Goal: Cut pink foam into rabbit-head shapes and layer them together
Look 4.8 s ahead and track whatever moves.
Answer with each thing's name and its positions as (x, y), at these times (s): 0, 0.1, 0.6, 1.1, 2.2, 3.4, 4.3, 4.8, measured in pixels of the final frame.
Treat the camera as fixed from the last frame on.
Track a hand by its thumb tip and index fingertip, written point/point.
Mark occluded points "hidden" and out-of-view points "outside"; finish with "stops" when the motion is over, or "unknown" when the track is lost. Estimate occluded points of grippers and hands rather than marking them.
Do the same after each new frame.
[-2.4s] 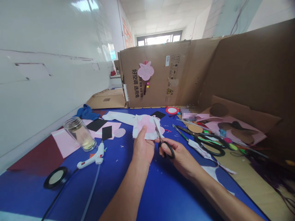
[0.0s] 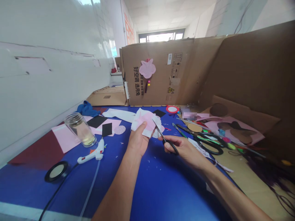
black-handled scissors: (165, 139) (165, 139) (165, 140) (165, 141) (165, 141) (168, 141) (177, 149) (177, 148)
pink foam rabbit-head shape with white backing sheet: (146, 122) (146, 122) (145, 123) (145, 123) (145, 123) (147, 125) (149, 140) (150, 139)
left hand: (147, 121)/(143, 114) (148, 122)/(143, 114) (147, 122)/(144, 115) (149, 122)/(143, 115) (148, 122)/(144, 116) (144, 120)/(145, 116) (153, 133)/(152, 131) (156, 134)/(155, 131)
right hand: (163, 144)/(157, 140) (163, 144)/(157, 140) (163, 146)/(158, 141) (163, 146)/(158, 142) (164, 147)/(158, 143) (168, 148)/(162, 143) (179, 158)/(170, 154) (178, 158)/(169, 152)

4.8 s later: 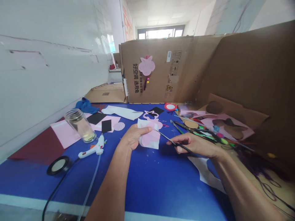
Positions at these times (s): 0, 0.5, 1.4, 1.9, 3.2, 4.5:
left hand: (154, 130)/(153, 127) (155, 129)/(154, 127) (156, 130)/(154, 128) (155, 129)/(154, 127) (155, 126)/(153, 124) (153, 123)/(152, 122)
right hand: (175, 151)/(166, 146) (174, 150)/(166, 146) (175, 151)/(166, 147) (174, 150)/(166, 147) (171, 147)/(163, 144) (171, 146)/(164, 145)

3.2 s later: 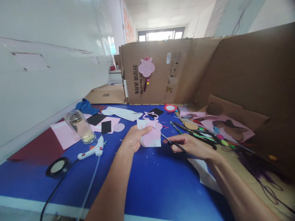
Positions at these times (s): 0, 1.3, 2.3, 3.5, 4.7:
black-handled scissors: (171, 142) (171, 141) (169, 140) (165, 140) (163, 141)
pink foam rabbit-head shape with white backing sheet: (150, 134) (152, 133) (155, 133) stops
left hand: (154, 128)/(152, 126) (153, 124)/(152, 123) (153, 123)/(150, 121) (150, 122)/(146, 120) (150, 121)/(147, 121)
right hand: (170, 149)/(163, 146) (170, 147)/(164, 147) (170, 143)/(173, 149) (168, 140)/(168, 148) (165, 142)/(163, 149)

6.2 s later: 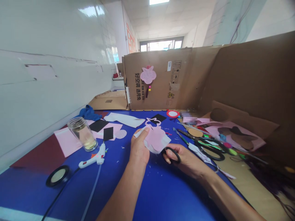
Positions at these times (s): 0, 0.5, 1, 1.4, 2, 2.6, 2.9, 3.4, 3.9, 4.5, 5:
left hand: (150, 127)/(147, 128) (151, 128)/(146, 131) (151, 128)/(146, 132) (151, 128)/(146, 132) (151, 129)/(145, 133) (152, 129)/(146, 133) (152, 129)/(146, 134) stops

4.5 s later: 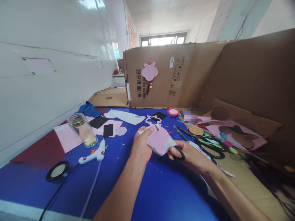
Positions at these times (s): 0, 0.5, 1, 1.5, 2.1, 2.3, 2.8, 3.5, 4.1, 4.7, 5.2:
black-handled scissors: (171, 147) (172, 147) (172, 146) (172, 147) (173, 148) (174, 148) (174, 149) (175, 148) (176, 149) (174, 148) (176, 137)
pink foam rabbit-head shape with white backing sheet: (159, 140) (159, 140) (158, 141) (157, 143) (156, 144) (156, 144) (156, 145) (156, 146) (155, 146) (155, 149) (159, 148)
left hand: (155, 128)/(147, 132) (155, 128)/(148, 132) (156, 129)/(147, 133) (158, 130)/(147, 133) (158, 132)/(148, 132) (158, 133)/(148, 132) (158, 133)/(149, 132) (158, 134)/(149, 134) (159, 135)/(150, 134) (160, 137)/(152, 134) (164, 137)/(158, 135)
right hand: (171, 149)/(170, 156) (172, 148)/(172, 156) (173, 150)/(169, 155) (173, 151)/(170, 156) (174, 152)/(170, 156) (175, 152)/(169, 155) (174, 152)/(168, 153) (175, 153)/(166, 151) (176, 152)/(166, 150) (177, 151)/(169, 148) (173, 142)/(170, 136)

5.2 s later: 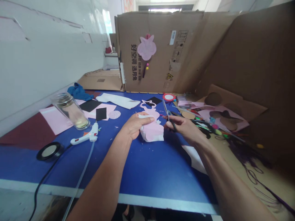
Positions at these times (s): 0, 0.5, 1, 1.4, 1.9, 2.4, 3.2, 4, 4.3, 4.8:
black-handled scissors: (169, 118) (171, 127) (173, 136) (173, 136) (173, 136) (173, 136) (165, 128) (166, 124) (156, 128) (154, 128)
pink foam rabbit-head shape with white backing sheet: (151, 130) (157, 131) (157, 131) (158, 126) (162, 123) (165, 114) (154, 113) (151, 110) (149, 109) (148, 109)
left hand: (157, 119)/(151, 117) (163, 122)/(157, 119) (163, 124)/(157, 121) (165, 124)/(162, 120) (163, 125)/(161, 124) (168, 118)/(165, 116) (157, 114)/(154, 110) (156, 113)/(151, 105) (154, 112)/(149, 106) (151, 112)/(148, 107)
right hand: (164, 124)/(163, 119) (169, 132)/(167, 131) (165, 121)/(163, 125) (162, 125)/(166, 129) (167, 120)/(169, 121) (172, 115)/(174, 116) (166, 132)/(165, 127) (166, 129)/(161, 124) (155, 133)/(155, 124) (153, 130)/(151, 124)

